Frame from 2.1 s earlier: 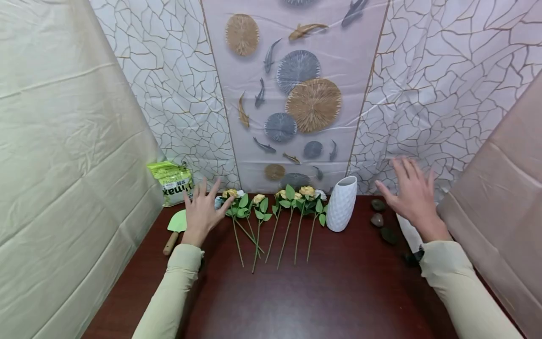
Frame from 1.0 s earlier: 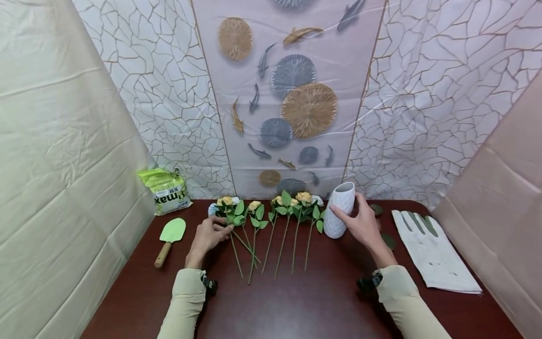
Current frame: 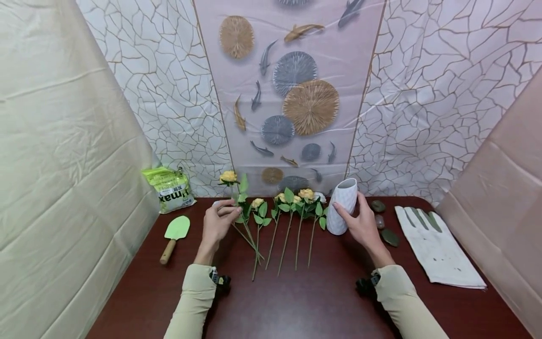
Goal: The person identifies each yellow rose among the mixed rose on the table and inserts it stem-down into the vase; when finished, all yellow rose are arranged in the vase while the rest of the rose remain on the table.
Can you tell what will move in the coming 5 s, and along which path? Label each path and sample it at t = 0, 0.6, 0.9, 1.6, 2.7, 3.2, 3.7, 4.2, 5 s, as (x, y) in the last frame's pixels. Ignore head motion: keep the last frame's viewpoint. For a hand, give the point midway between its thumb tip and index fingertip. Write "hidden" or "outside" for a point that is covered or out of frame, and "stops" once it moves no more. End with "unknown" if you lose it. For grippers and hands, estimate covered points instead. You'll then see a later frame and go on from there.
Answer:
yellow rose: (229, 177) (247, 151) (264, 139) (296, 138) (358, 160) (350, 165) stops
left hand: (243, 204) (276, 178) (296, 165) (324, 161) (346, 182) (295, 198) (261, 212) (263, 229) (267, 224)

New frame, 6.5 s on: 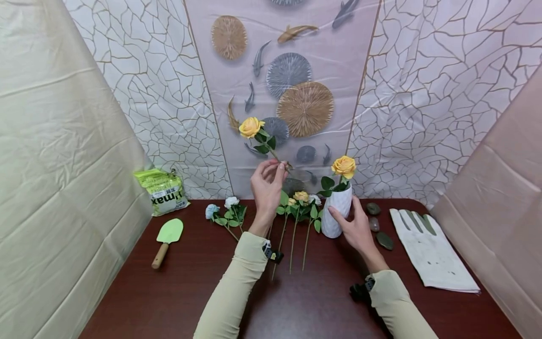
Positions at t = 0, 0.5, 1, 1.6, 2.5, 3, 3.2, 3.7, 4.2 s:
yellow rose: (251, 127) (272, 124) (299, 129) (321, 140) (339, 152) stops
left hand: (287, 164) (308, 157) (324, 167) (335, 178) (303, 177) (278, 206) (276, 221) (277, 226) (271, 221)

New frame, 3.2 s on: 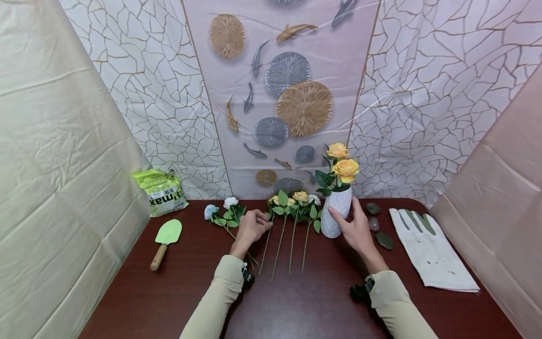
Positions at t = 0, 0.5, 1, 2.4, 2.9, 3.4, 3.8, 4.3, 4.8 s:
yellow rose: (274, 201) (275, 200) (276, 196) (266, 105) (289, 113) (297, 126) (306, 137) (317, 146) (321, 154)
left hand: (275, 221) (276, 226) (270, 221) (296, 144) (316, 151) (323, 162) (329, 172) (333, 173) (332, 169)

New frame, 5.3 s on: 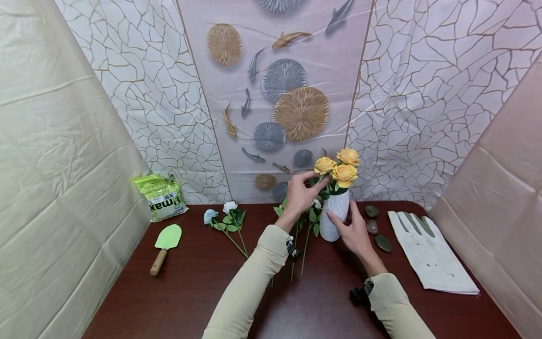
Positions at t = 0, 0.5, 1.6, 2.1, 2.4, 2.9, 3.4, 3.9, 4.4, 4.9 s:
yellow rose: hidden hidden (285, 206) (281, 192) (274, 174) (261, 132) (271, 136) (294, 157) (318, 163) (316, 162)
left hand: (331, 177) (291, 194) (286, 233) (288, 218) (288, 204) (294, 162) (305, 161) (322, 177) (334, 188) (331, 181)

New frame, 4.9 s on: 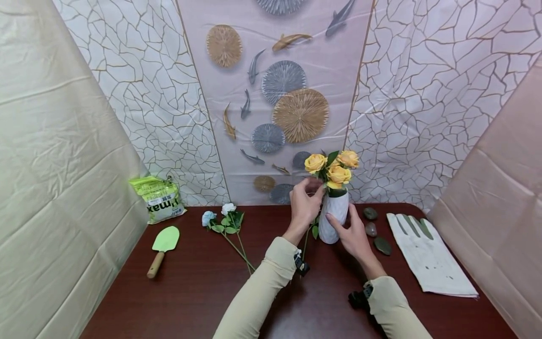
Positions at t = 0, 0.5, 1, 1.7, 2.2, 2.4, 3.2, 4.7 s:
yellow rose: (299, 207) (299, 207) (299, 207) (299, 207) (299, 207) (301, 203) (279, 158) (358, 164)
left hand: (330, 183) (335, 185) (323, 192) (304, 231) (301, 233) (300, 230) (296, 192) (351, 188)

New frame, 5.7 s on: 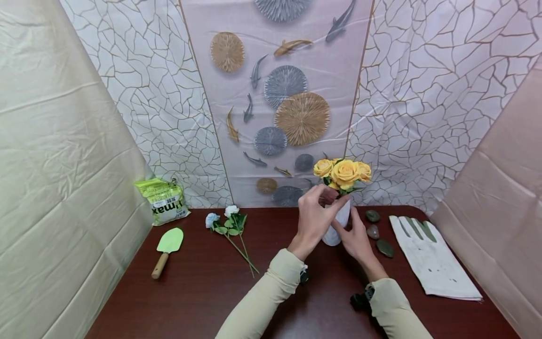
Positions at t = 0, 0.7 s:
yellow rose: (345, 173) (358, 175)
left hand: (348, 195) (360, 178)

